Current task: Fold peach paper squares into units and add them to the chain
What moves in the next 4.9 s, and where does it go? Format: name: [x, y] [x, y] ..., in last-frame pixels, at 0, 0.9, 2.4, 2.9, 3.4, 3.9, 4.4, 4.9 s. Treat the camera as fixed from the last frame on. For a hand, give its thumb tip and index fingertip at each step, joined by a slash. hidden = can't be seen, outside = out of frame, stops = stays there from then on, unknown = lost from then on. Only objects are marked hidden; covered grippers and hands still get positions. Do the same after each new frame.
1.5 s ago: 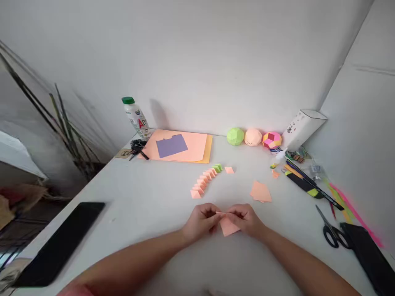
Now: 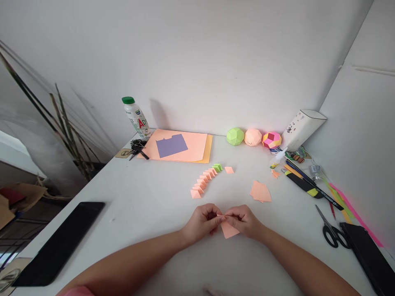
peach paper square: [230, 228] [230, 226] [224, 223] [228, 223] [226, 224] [227, 222] [227, 219] [226, 218]
left hand: [224, 216]/[220, 220] [223, 213]/[220, 218] [223, 216]/[217, 219] [220, 211]/[217, 211] [224, 215]/[218, 223] [223, 212]/[216, 221] [221, 207]/[215, 217] [219, 205]/[213, 211]
right hand: [225, 218]/[225, 227] [226, 216]/[229, 224] [225, 218]/[228, 223] [231, 215]/[234, 221] [227, 218]/[226, 220] [231, 214]/[233, 217] [228, 211]/[230, 215] [228, 209]/[229, 213]

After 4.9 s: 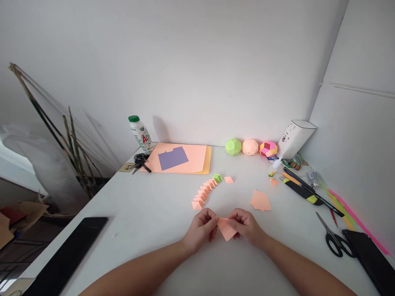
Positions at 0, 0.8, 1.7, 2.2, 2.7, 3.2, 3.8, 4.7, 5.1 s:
left hand: [219, 215]/[214, 221] [219, 215]/[213, 221] [219, 215]/[213, 221] [219, 215]/[214, 221] [214, 207]/[214, 215] [208, 204]/[214, 213] [210, 205]/[216, 215] [218, 210]/[217, 215] [222, 215]/[218, 214]
right hand: [228, 219]/[230, 223] [227, 221]/[227, 224] [227, 219]/[227, 224] [227, 219]/[228, 223] [230, 217]/[231, 221] [229, 219]/[229, 223] [228, 221]/[229, 224] [229, 219]/[228, 222] [230, 218]/[226, 216]

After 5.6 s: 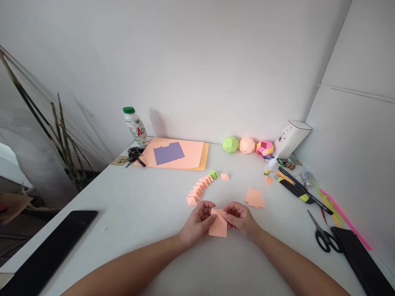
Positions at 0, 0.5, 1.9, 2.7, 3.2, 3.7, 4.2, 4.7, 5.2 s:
left hand: [218, 213]/[214, 209] [213, 212]/[211, 215] [218, 220]/[226, 217] [220, 219]/[224, 217] [219, 218]/[225, 220] [219, 217]/[225, 217] [219, 219]/[227, 218] [219, 220]/[226, 220] [220, 220]/[224, 227]

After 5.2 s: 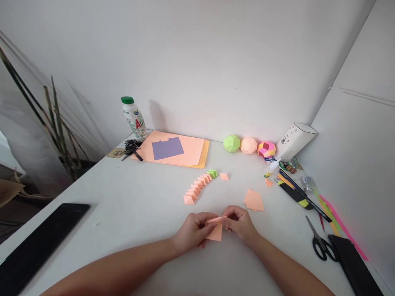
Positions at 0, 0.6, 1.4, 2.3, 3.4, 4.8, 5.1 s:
right hand: [221, 220]/[226, 221] [223, 218]/[225, 220] [222, 218]/[224, 219] [221, 220]/[225, 222] [221, 222]/[224, 223] [222, 217]/[220, 222] [219, 220]/[217, 221]

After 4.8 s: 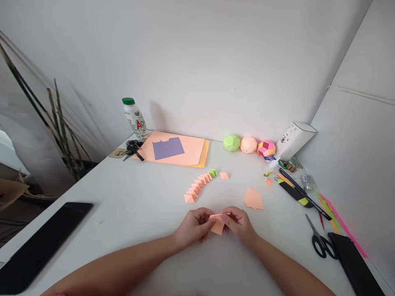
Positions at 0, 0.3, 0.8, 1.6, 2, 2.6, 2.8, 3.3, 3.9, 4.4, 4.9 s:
peach paper square: [218, 224] [218, 225] [217, 226] [216, 229] [217, 229] [216, 229] [216, 229] [215, 230] [214, 230] [214, 232] [217, 229]
left hand: [217, 217]/[216, 222] [217, 219]/[216, 226] [217, 218]/[211, 225] [216, 216]/[212, 222] [216, 217]/[213, 225] [216, 217]/[214, 224] [216, 217]/[213, 225] [216, 219]/[212, 225] [214, 219]/[209, 226] [215, 221]/[213, 226] [211, 216]/[208, 222]
right hand: [222, 215]/[220, 220] [219, 218]/[217, 219] [221, 218]/[216, 220] [219, 219]/[217, 222] [219, 220]/[216, 222] [218, 220]/[215, 222] [218, 221]/[216, 222] [219, 218]/[219, 223] [220, 218]/[220, 224] [218, 221]/[219, 228] [224, 217]/[228, 223]

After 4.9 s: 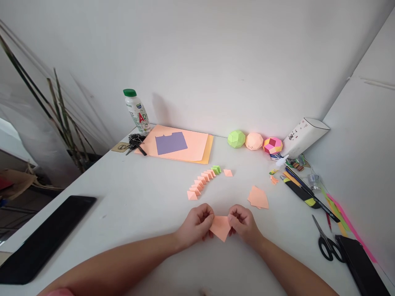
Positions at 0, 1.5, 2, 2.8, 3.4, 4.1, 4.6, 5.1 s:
peach paper square: [221, 228] [219, 225] [219, 223] [221, 222] [221, 224] [223, 220] [221, 222] [220, 218]
left hand: [215, 215]/[211, 221] [217, 211]/[212, 216] [217, 209]/[214, 214] [219, 214]/[221, 212] [220, 217]/[220, 209] [221, 221]/[224, 211] [221, 223]/[214, 218] [220, 220]/[224, 212]
right hand: [228, 216]/[232, 222] [226, 215]/[229, 219] [226, 213]/[227, 214] [225, 214]/[226, 211] [224, 218]/[230, 224] [224, 216]/[226, 222] [225, 216]/[230, 224] [222, 219]/[225, 224]

